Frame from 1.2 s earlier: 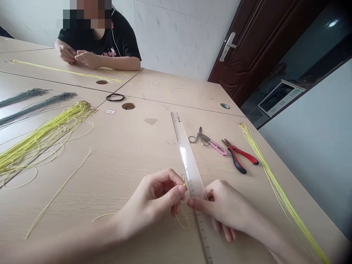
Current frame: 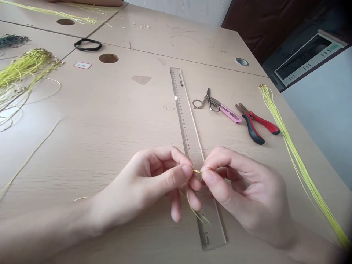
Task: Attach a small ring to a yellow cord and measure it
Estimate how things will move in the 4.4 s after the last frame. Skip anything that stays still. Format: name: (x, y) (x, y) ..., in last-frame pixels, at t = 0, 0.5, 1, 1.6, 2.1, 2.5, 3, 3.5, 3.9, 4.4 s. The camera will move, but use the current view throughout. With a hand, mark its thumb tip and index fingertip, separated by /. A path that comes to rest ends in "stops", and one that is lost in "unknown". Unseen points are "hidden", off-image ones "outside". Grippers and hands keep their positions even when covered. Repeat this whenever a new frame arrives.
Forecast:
yellow cord with small metal ring: (192, 175) (193, 174) (194, 183) (194, 186) (195, 189) (198, 192) stops
left hand: (197, 170)/(199, 182) (194, 165)/(200, 169) (200, 184)/(199, 195) (198, 188)/(199, 196) (197, 194)/(194, 202) (202, 196)/(207, 212) (199, 196)/(201, 209) (198, 197)/(193, 209) (201, 194)/(198, 207) (199, 195)/(194, 205)
right hand: (204, 175)/(204, 189) (205, 172)/(209, 193) (201, 179)/(217, 200) (200, 183)/(219, 203) (200, 185)/(217, 205) (200, 183)/(220, 204) (201, 186)/(224, 205) (200, 191)/(223, 208) (201, 185)/(223, 205) (200, 186)/(223, 206)

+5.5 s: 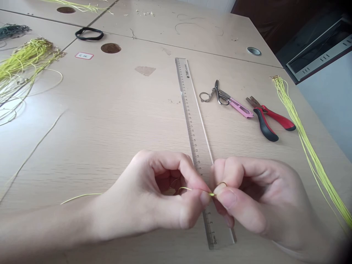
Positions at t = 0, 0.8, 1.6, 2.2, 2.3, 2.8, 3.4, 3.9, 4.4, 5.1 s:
yellow cord with small metal ring: (206, 194) (206, 193) (204, 193) (204, 192) (204, 192) (204, 192) (204, 192) (204, 191) (204, 192) (206, 184)
left hand: (202, 201)/(200, 204) (201, 201)/(197, 206) (200, 201)/(192, 205) (202, 201)/(193, 201) (203, 201)/(194, 202) (201, 198)/(194, 203) (200, 202)/(192, 204) (202, 204)/(194, 204) (200, 199)/(194, 205) (206, 189)/(188, 201)
right hand: (210, 194)/(238, 216) (209, 194)/(234, 213) (207, 187)/(227, 209) (207, 186)/(225, 206) (204, 187)/(223, 208) (209, 187)/(223, 206) (211, 196)/(223, 207) (211, 196)/(226, 207) (210, 211)/(211, 199) (221, 176)/(224, 192)

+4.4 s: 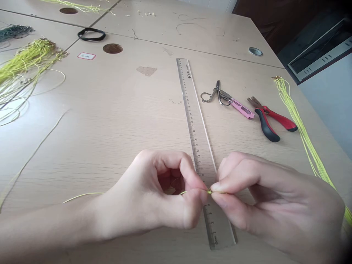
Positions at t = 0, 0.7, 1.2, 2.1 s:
yellow cord with small metal ring: (206, 191) (208, 183) (220, 197) hidden
left hand: (202, 199)/(196, 204) (208, 189)/(190, 201) (230, 197)/(209, 207) unknown
right hand: (212, 210)/(212, 199) (222, 176)/(225, 192) (290, 92)/(264, 109) (299, 187)/(269, 173)

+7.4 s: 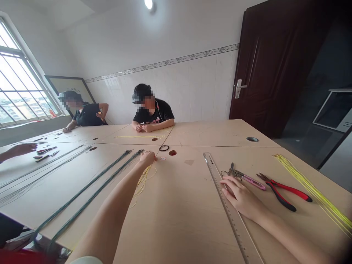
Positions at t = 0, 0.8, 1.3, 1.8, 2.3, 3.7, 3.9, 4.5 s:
yellow cord with small metal ring: hidden hidden (84, 22) hidden (252, 242) (262, 254) stops
right hand: (222, 189)/(220, 184) (222, 189)/(220, 184) (221, 189)/(220, 184) (222, 190)/(219, 184) (227, 192)/(222, 189) (227, 199)/(226, 206) stops

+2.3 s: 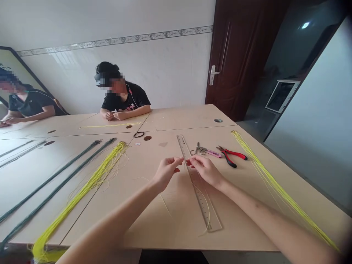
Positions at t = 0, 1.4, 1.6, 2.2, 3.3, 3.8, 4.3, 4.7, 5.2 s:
red and black pliers: (230, 155) (230, 155) (230, 155) (230, 155) (228, 142) (194, 167) (193, 167) (193, 166) (190, 169)
yellow cord with small metal ring: (202, 192) (206, 197) (206, 197) (205, 197) (205, 197) (201, 193) (200, 194) (200, 194) (185, 188)
left hand: (183, 157)/(185, 164) (187, 170)/(187, 174) (186, 169)/(186, 175) (185, 169)/(184, 176) (183, 168)/(182, 175) (180, 167)/(177, 171) (181, 167)/(178, 171) (179, 164)/(178, 173) (182, 193)/(182, 204)
right hand: (188, 162)/(186, 161) (187, 167)/(187, 172) (187, 168)/(187, 173) (186, 168)/(186, 171) (224, 148)/(228, 143) (198, 168)/(193, 164) (196, 167)/(193, 164) (191, 169)/(192, 167) (191, 174)/(194, 176)

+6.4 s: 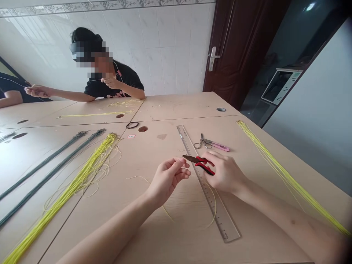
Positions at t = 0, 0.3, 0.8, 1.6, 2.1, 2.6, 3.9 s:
clear plastic ruler: (202, 175) (202, 175) (202, 175) (202, 175) (202, 175) (202, 175) (200, 193)
red and black pliers: (201, 163) (200, 163) (201, 161) (235, 139) (233, 139) (236, 143) (236, 143)
yellow cord with small metal ring: (215, 208) (216, 212) (217, 207) (216, 210) (215, 208) (215, 216) (178, 203)
left hand: (185, 159)/(187, 166) (182, 159)/(184, 164) (183, 159)/(180, 168) (184, 162)/(184, 168) (188, 165)/(186, 173) (195, 173)/(191, 182) (142, 138)/(140, 144)
right hand: (203, 168)/(201, 164) (198, 168)/(201, 164) (199, 166)/(203, 162) (231, 141)/(235, 137) (225, 140)/(230, 136) (198, 170)/(197, 174) (208, 194)/(208, 200)

